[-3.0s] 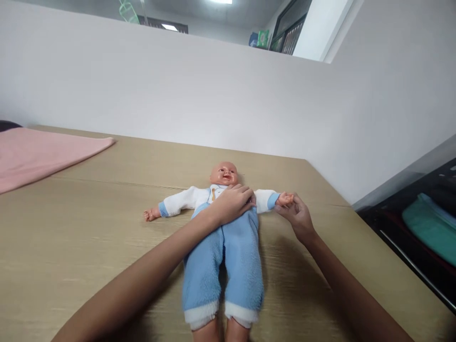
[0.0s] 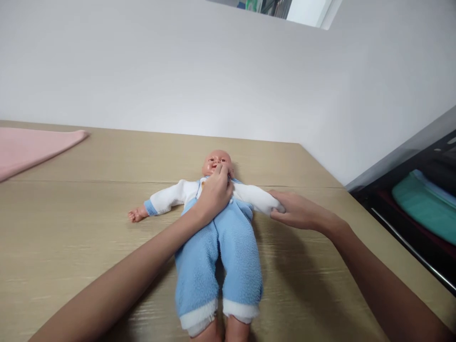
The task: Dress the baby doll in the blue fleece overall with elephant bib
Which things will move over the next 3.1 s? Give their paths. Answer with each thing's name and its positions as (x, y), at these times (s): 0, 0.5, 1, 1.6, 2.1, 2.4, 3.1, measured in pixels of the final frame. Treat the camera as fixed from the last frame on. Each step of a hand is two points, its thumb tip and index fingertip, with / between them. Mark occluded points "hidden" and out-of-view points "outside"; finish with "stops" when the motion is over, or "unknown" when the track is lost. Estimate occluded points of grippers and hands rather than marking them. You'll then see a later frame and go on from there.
left hand: (226, 181)/(233, 177) (235, 179)/(237, 176) (233, 180)/(237, 179) (200, 189)/(202, 187) (187, 205)/(185, 211) (183, 199)/(182, 202) outside/(186, 305)
right hand: (271, 211)/(258, 201) (239, 186)/(234, 178) (233, 179)/(236, 177) (244, 208)/(249, 215) (246, 198)/(249, 198) (252, 207)/(254, 202) (249, 341)/(242, 303)

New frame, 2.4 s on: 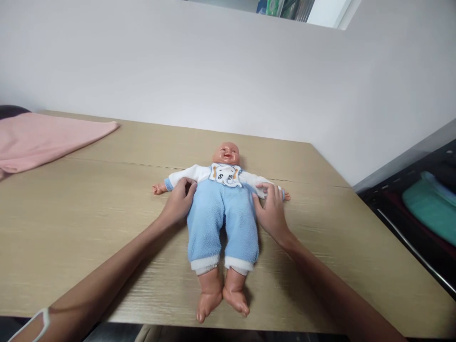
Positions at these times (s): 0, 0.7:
left hand: (197, 181)/(196, 184) (196, 287)/(196, 257)
right hand: (256, 193)/(258, 189) (243, 294)/(240, 261)

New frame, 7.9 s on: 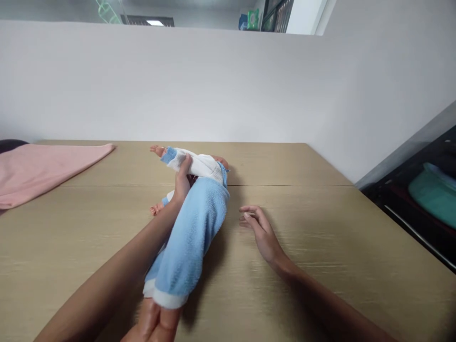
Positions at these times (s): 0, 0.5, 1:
right hand: (245, 213)/(242, 212) (268, 193)/(250, 195) (265, 195)/(259, 200)

